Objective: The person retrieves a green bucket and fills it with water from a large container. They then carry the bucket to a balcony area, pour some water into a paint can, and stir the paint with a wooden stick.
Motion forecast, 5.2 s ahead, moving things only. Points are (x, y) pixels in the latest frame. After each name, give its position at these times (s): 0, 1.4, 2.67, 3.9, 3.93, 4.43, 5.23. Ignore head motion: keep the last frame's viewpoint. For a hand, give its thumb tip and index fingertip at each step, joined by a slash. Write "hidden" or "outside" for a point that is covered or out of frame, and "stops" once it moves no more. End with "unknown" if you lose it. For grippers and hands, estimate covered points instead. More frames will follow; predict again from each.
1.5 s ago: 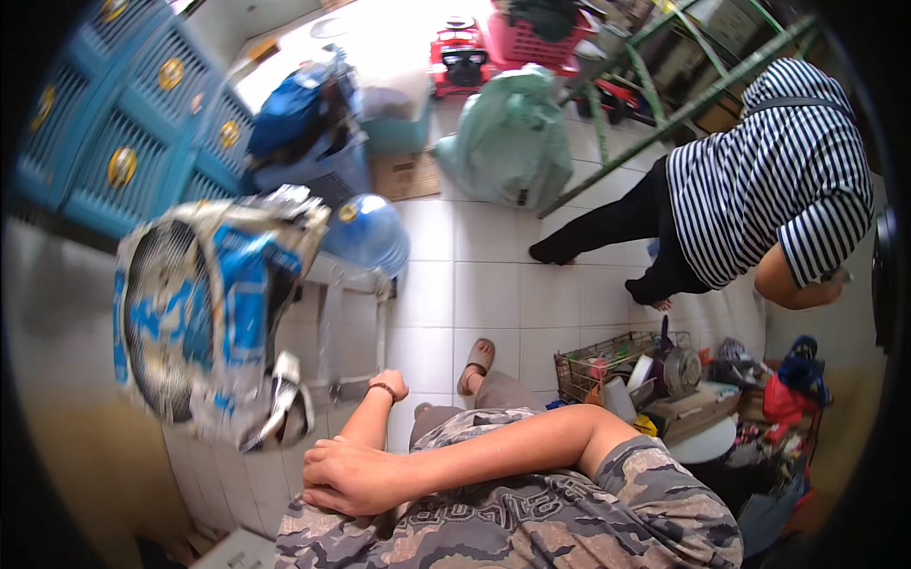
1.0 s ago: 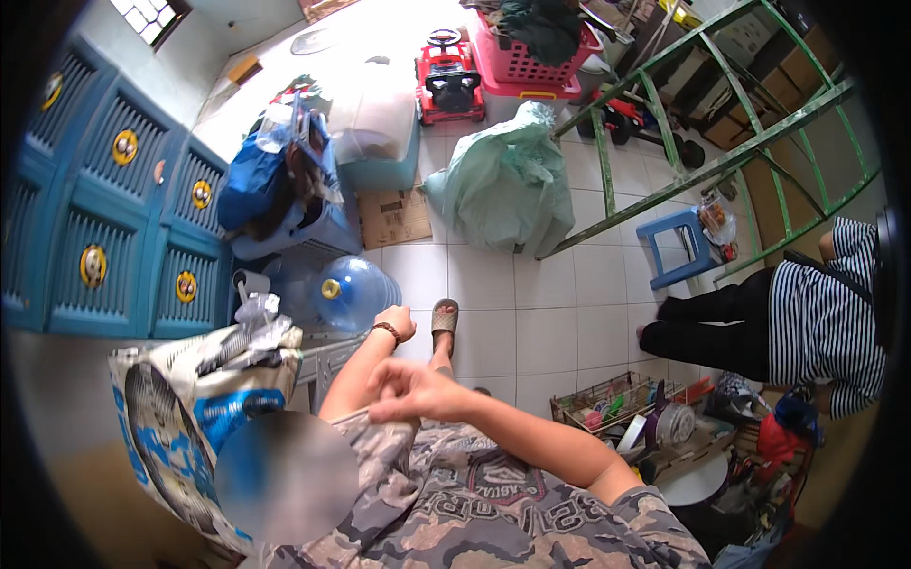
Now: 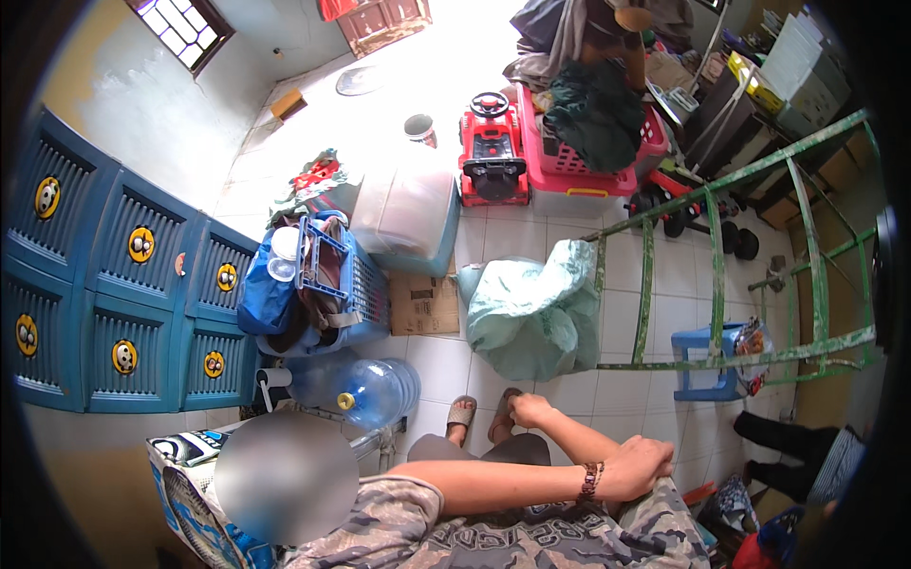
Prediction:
left hand: (666, 470)/(658, 466) (442, 303)/(442, 314) (574, 401)/(563, 412) outside outside outside outside
right hand: (514, 415)/(513, 408) (529, 289)/(533, 284) (585, 446)/(576, 445) outside outside outside outside

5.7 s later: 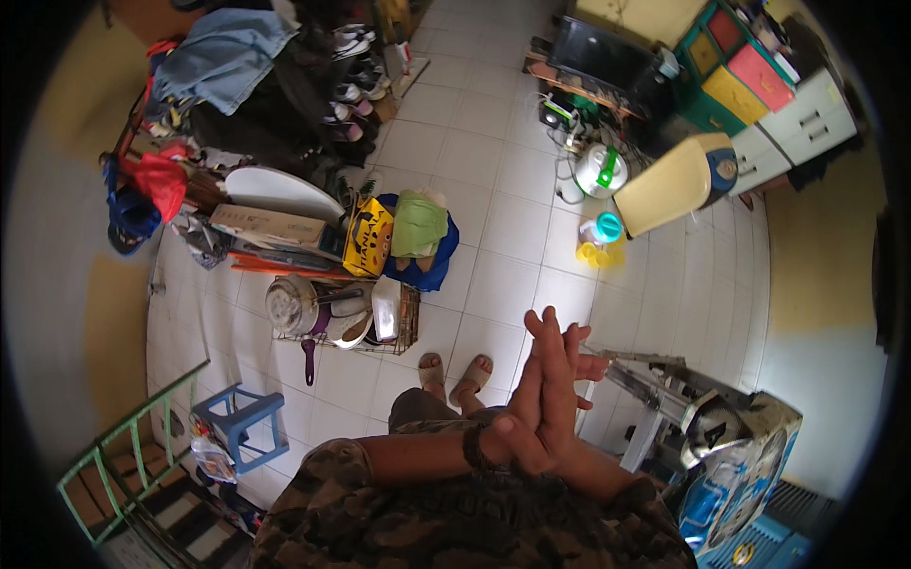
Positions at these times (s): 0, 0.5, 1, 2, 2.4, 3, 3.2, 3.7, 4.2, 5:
left hand: (529, 349)/(569, 326) (483, 312)/(536, 319) (566, 252)/(589, 276) (710, 276)/(695, 302) (729, 300)/(720, 310) (787, 333)/(778, 337) (799, 351)/(792, 351) (806, 421)/(795, 425) (778, 485)/(773, 482) (748, 559)/(751, 563)
right hand: (502, 423)/(542, 331) (449, 384)/(499, 320) (500, 345)/(549, 292) (676, 304)/(684, 296) (750, 342)/(749, 344) (785, 352)/(776, 357) (794, 378)/(787, 383) (808, 426)/(801, 430) (775, 480)/(768, 480) (769, 469)/(764, 465)

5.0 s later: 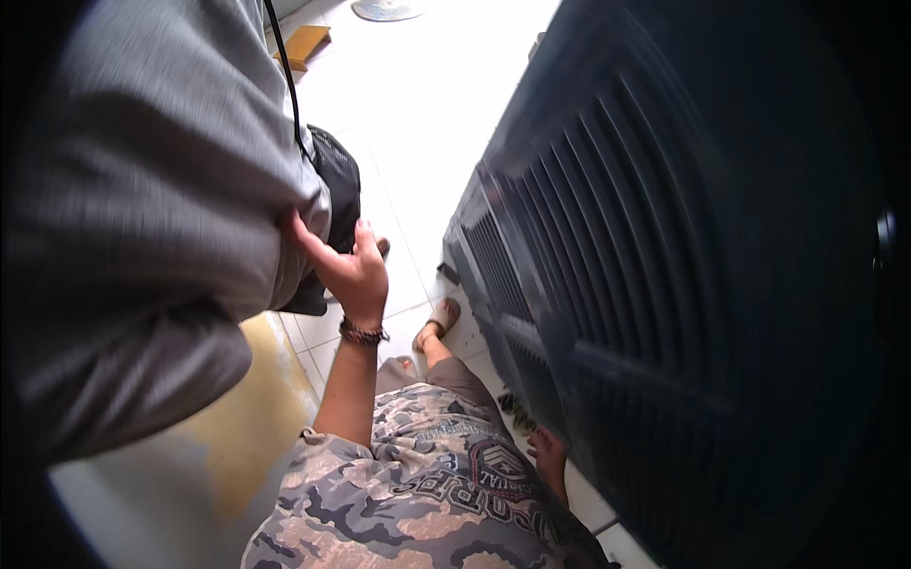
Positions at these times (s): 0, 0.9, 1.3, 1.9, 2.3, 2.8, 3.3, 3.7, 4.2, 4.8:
left hand: (360, 230)/(295, 212) (392, 136)/(384, 136) (410, 37)/(407, 40) outside outside outside outside outside outside outside
right hand: (534, 438)/(537, 432) (465, 369)/(462, 379) (463, 179)/(461, 188) (548, 13)/(552, 21) outside outside outside outside outside outside

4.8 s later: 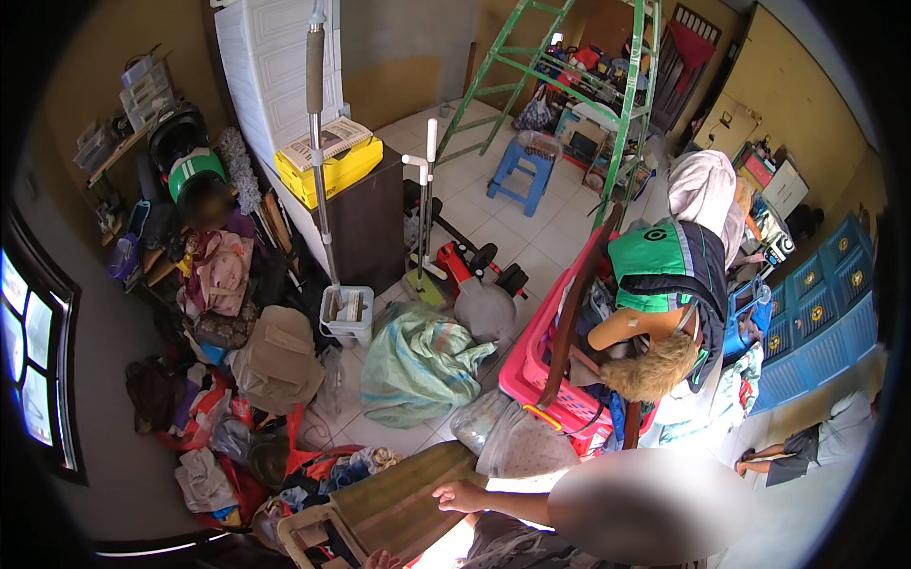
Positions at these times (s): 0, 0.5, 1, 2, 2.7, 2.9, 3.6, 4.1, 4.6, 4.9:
short brown wooden stick: hidden hidden hidden (138, 504) (138, 504) (138, 504) (138, 504) (138, 504) (144, 509) (114, 510)
left hand: (382, 542)/(384, 541) (388, 548)/(389, 545) outside unknown
right hand: (439, 507)/(434, 494) (426, 517)/(420, 507) outside unknown

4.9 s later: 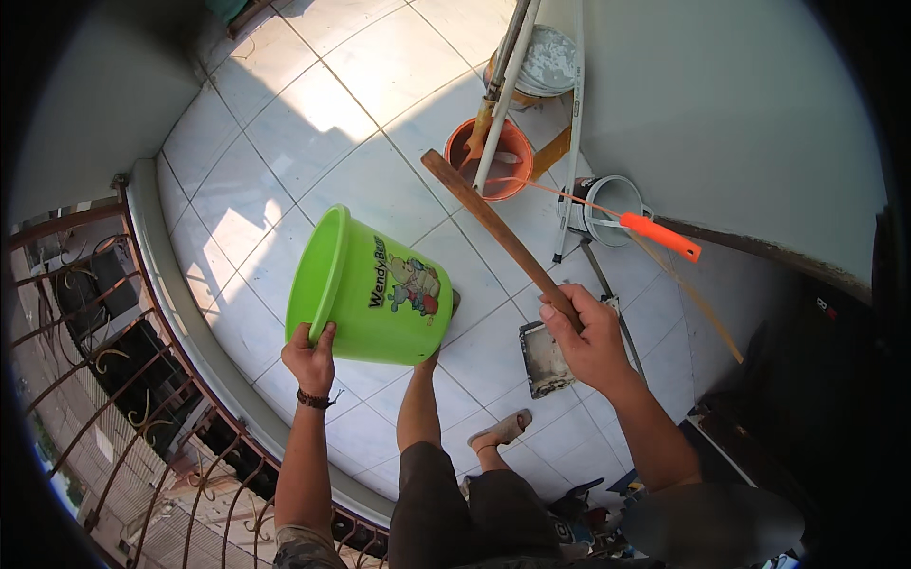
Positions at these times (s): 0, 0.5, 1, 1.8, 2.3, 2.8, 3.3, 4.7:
green plastic bucket: (370, 292) (447, 384) (440, 371) (382, 358) (373, 353) (377, 350) (549, 423) (742, 455)
short brown wooden stick: (503, 238) (670, 352) (599, 302) (550, 187) (508, 133) (506, 129) (571, 190) hidden
left hand: (323, 325)/(321, 332) (333, 428)/(355, 401) (346, 404)/(356, 389) (414, 440)/(417, 431) (407, 441)/(410, 433) (410, 435)/(412, 425) (531, 514)/(538, 507) (761, 488)/(760, 486)
right hand: (543, 313)/(550, 307) (626, 381)/(639, 380) (572, 336)/(587, 331) (526, 224)/(529, 222) (478, 184)/(492, 176) (473, 195)/(499, 174) (613, 455)/(609, 448) (734, 445)/(727, 444)

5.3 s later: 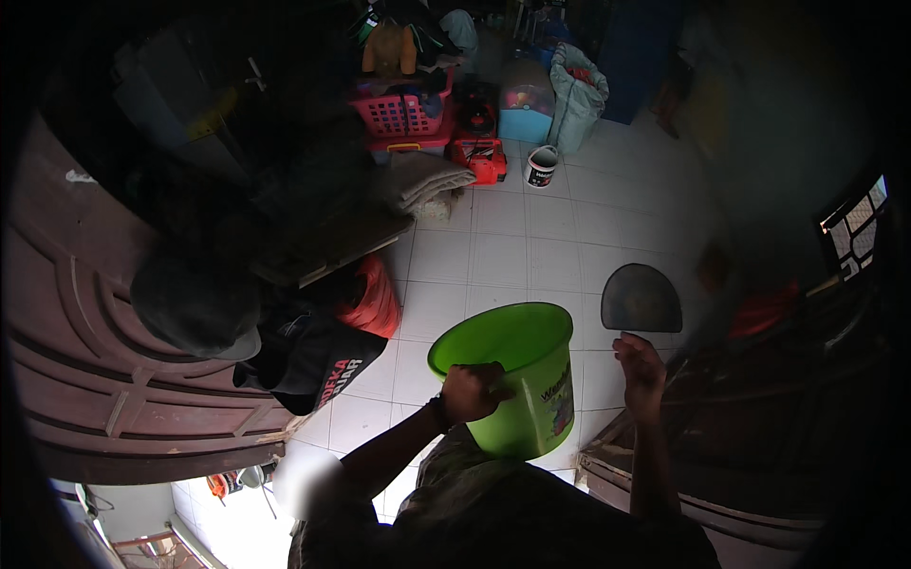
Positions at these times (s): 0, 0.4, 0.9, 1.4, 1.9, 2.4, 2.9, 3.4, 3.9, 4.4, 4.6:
green plastic bucket: (510, 377) (611, 190) (654, 133) (678, 100) (661, 99) (632, 126) (604, 260) (500, 448) (370, 554) outside outside
left hand: (505, 389)/(496, 378) (556, 163)/(558, 175) (631, 114)/(630, 124) (680, 87)/(673, 89) (677, 92)/(669, 91) (655, 110)/(649, 109) (637, 210)/(640, 217) (538, 402)/(540, 416) (384, 552)/(382, 562) outside outside
right hand: (617, 359)/(618, 345) (680, 234)/(668, 226) (702, 151)/(694, 158) (716, 120)/(710, 124) (686, 109)/(683, 106) (643, 116)/(631, 112) (557, 214)/(563, 232) (430, 378)/(449, 386) (332, 485)/(359, 482) outside/(289, 557) (288, 555)/(277, 543)

